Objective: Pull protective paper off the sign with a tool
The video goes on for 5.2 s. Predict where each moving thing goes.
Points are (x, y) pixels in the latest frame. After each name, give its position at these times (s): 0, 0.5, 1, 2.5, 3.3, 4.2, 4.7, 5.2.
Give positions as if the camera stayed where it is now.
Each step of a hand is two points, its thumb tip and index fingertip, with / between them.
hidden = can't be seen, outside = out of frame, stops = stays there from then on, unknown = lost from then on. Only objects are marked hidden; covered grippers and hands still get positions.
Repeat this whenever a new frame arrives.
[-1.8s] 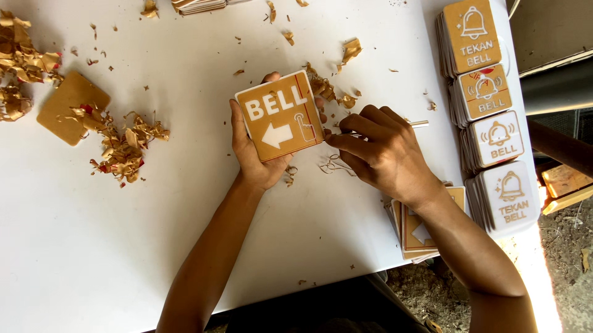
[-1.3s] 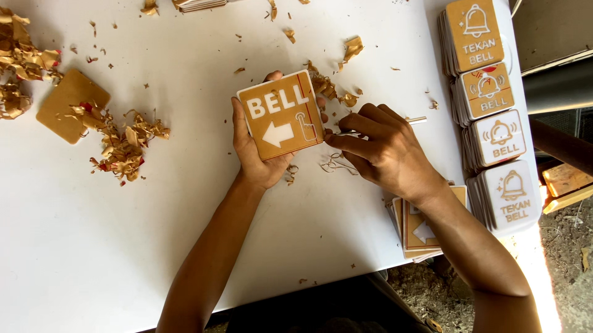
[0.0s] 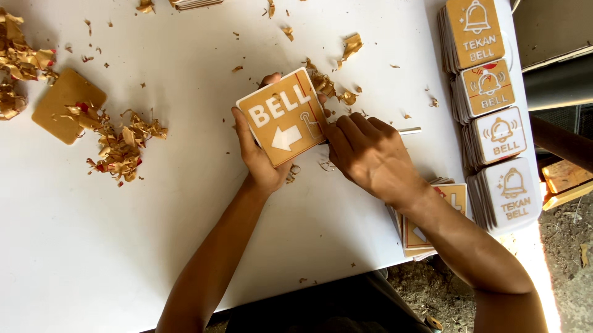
large brown BELL arrow sign: (282, 117) (276, 119) (271, 117) (286, 121) (291, 122) (308, 144) (422, 173) (449, 218)
metal craft knife: (378, 135) (371, 139) (365, 134) (348, 192) (403, 164) (399, 93) hidden hidden
stack of large BELL arrow signs: (429, 220) (429, 220) (429, 220) (429, 220) (429, 220) (429, 220) (429, 220) (445, 229)
left hand: (237, 106)/(278, 75) (226, 128)/(261, 79) (220, 123)/(253, 76) (238, 143)/(269, 90) (232, 121)/(282, 78) (263, 132)/(326, 98) (431, 210)/(451, 157) (425, 209)/(431, 185)
right hand: (332, 136)/(320, 113) (328, 137)/(333, 127) (325, 127)/(326, 124) (338, 203)/(337, 206) (371, 169)/(365, 164) (366, 98)/(330, 69) (394, 224)/(456, 169) (422, 242)/(477, 210)

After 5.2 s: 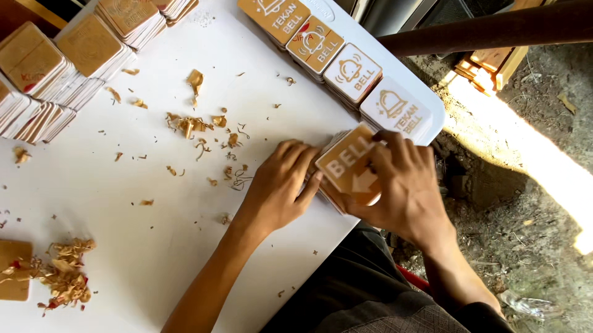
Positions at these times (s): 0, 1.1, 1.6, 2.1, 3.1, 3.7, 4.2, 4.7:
large brown BELL arrow sign: (354, 166) (341, 173) (339, 173) (346, 177) stops
left hand: (320, 173)/(318, 150) (324, 208)/(349, 129) (326, 215)/(349, 132) (332, 184)/(339, 132) (343, 114)/(346, 69) (331, 102)/(329, 59) (158, 159)/(176, 141) (172, 190)/(179, 190)
right hand: (347, 200)/(369, 146) (334, 213)/(349, 161) (328, 209)/(349, 161) (374, 172)/(404, 143) (377, 126)/(395, 114) (343, 97)/(362, 71) (394, 106)/(409, 94) (251, 80)/(248, 81)

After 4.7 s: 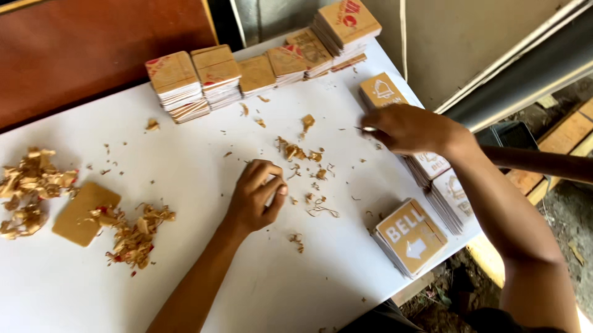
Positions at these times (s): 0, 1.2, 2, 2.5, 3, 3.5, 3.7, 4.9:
metal craft knife: (374, 130) (303, 44) (329, 144) (337, 155) (328, 151) (318, 152) (317, 154) hidden
small square sign with ringing bell picture: (286, 60) (290, 58) (292, 153) (281, 138) (283, 143) (279, 147) stops
left hand: (284, 188)/(283, 191) (286, 186)/(283, 189) (285, 148)/(273, 117) (242, 129)/(286, 108) (248, 133)/(288, 117) (255, 144)/(279, 127) (255, 146)/(277, 129) (257, 145)/(270, 127)
right hand: (369, 134)/(364, 134) (301, 78)/(286, 42) (316, 170)/(318, 153) (324, 170)/(315, 163) (313, 167)/(295, 161) (313, 175)/(291, 167) stops

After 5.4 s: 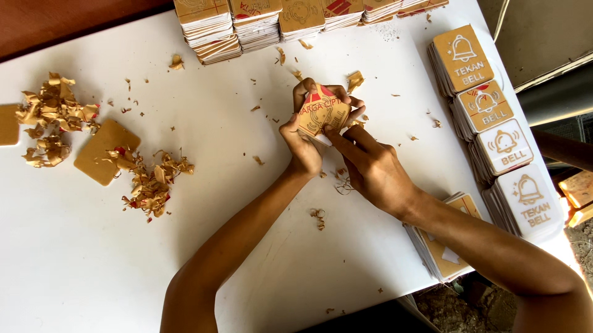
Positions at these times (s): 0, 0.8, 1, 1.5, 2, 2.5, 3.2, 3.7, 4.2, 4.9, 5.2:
metal craft knife: hidden (374, 143) (379, 136) (419, 98) (470, 98) (390, 119) (371, 131) (377, 128) (379, 131) (376, 124) (397, 112)
small square sign with ringing bell picture: (322, 114) (334, 117) (338, 115) (318, 103) (286, 106) (309, 109) (320, 112) (327, 118) (325, 117) (343, 128) (349, 133)
crumpled strip of brown protective paper: hidden hidden (347, 114) (409, 64) (511, 48) (368, 80) stops
left hand: (296, 114)/(317, 92) (297, 110)/(344, 74) (299, 111)/(345, 71) (276, 97)/(319, 63) (251, 116)/(274, 75) (264, 108)/(305, 74) (276, 117)/(318, 77) (284, 121)/(327, 84) (281, 112)/(329, 80) (309, 104)/(363, 98) (319, 109)/(374, 106)
right hand: (345, 150)/(328, 138) (356, 134)/(342, 120) (363, 127)/(352, 110) (422, 93)/(427, 67) (486, 83)/(509, 61) (376, 117)/(370, 100) (364, 131)/(351, 117) (361, 127)/(354, 110) (361, 130)/(357, 114) (363, 126)/(365, 118) (389, 113)/(389, 107)

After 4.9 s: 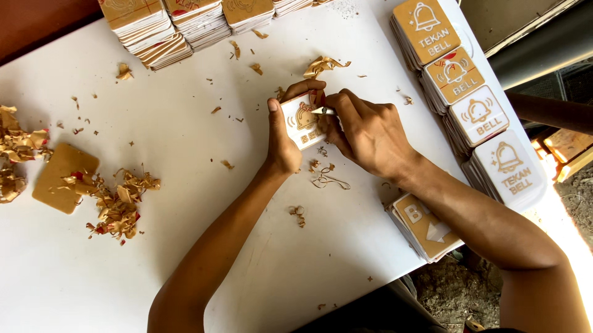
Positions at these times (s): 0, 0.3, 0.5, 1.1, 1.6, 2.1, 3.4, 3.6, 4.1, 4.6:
metal craft knife: (339, 112) (360, 95) (373, 94) (454, 76) (345, 119) (340, 121) (368, 100) (357, 104) (345, 115) (346, 121)
small square sign with ringing bell picture: (306, 120) (312, 125) (316, 128) (286, 105) (296, 112) (306, 120) (298, 107) stops
left hand: (264, 100)/(322, 85) (275, 104)/(334, 92) (286, 111)/(344, 99) (247, 98)/(292, 66) (255, 103)/(315, 72) (269, 108)/(329, 87) (253, 92)/(304, 62) (254, 93)/(298, 63) (258, 94)/(297, 68) (259, 96)/(307, 72)
right hand: (326, 115)/(327, 107) (352, 98)/(351, 91) (367, 92)/(364, 89) (475, 65)/(469, 63) (323, 125)/(313, 110) (318, 126)/(321, 119) (347, 98)/(356, 107) (331, 113)/(335, 102) (331, 113)/(317, 98) (329, 117)/(314, 110)

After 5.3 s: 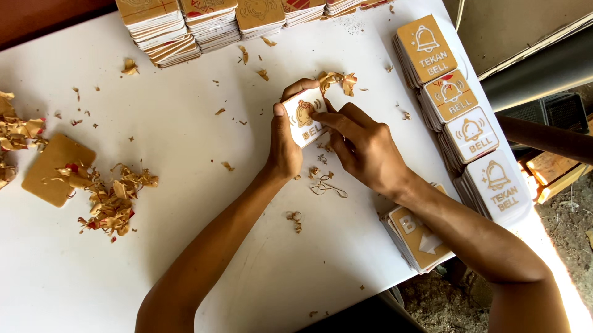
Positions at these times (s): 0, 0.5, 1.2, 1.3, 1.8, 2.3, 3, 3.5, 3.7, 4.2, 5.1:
metal craft knife: (348, 139) (373, 93) (369, 105) (367, 107) (340, 134) (340, 129) (346, 129) (347, 128) (341, 130) (342, 135) (346, 137)
left hand: (272, 109)/(319, 83) (270, 101)/(313, 77) (260, 96)/(307, 72) (259, 97)/(307, 73) (262, 101)/(307, 74) (265, 101)/(306, 75) (266, 101)/(305, 77) (263, 102)/(309, 77) (262, 102)/(306, 77) (267, 103)/(311, 77) (270, 105)/(309, 78)
right hand: (331, 129)/(312, 119) (374, 92)/(378, 54) (367, 103)/(361, 59) (362, 103)/(353, 67) (326, 130)/(314, 122) (325, 129)/(320, 115) (328, 125)/(320, 119) (330, 123)/(319, 101) (327, 129)/(316, 121) stops

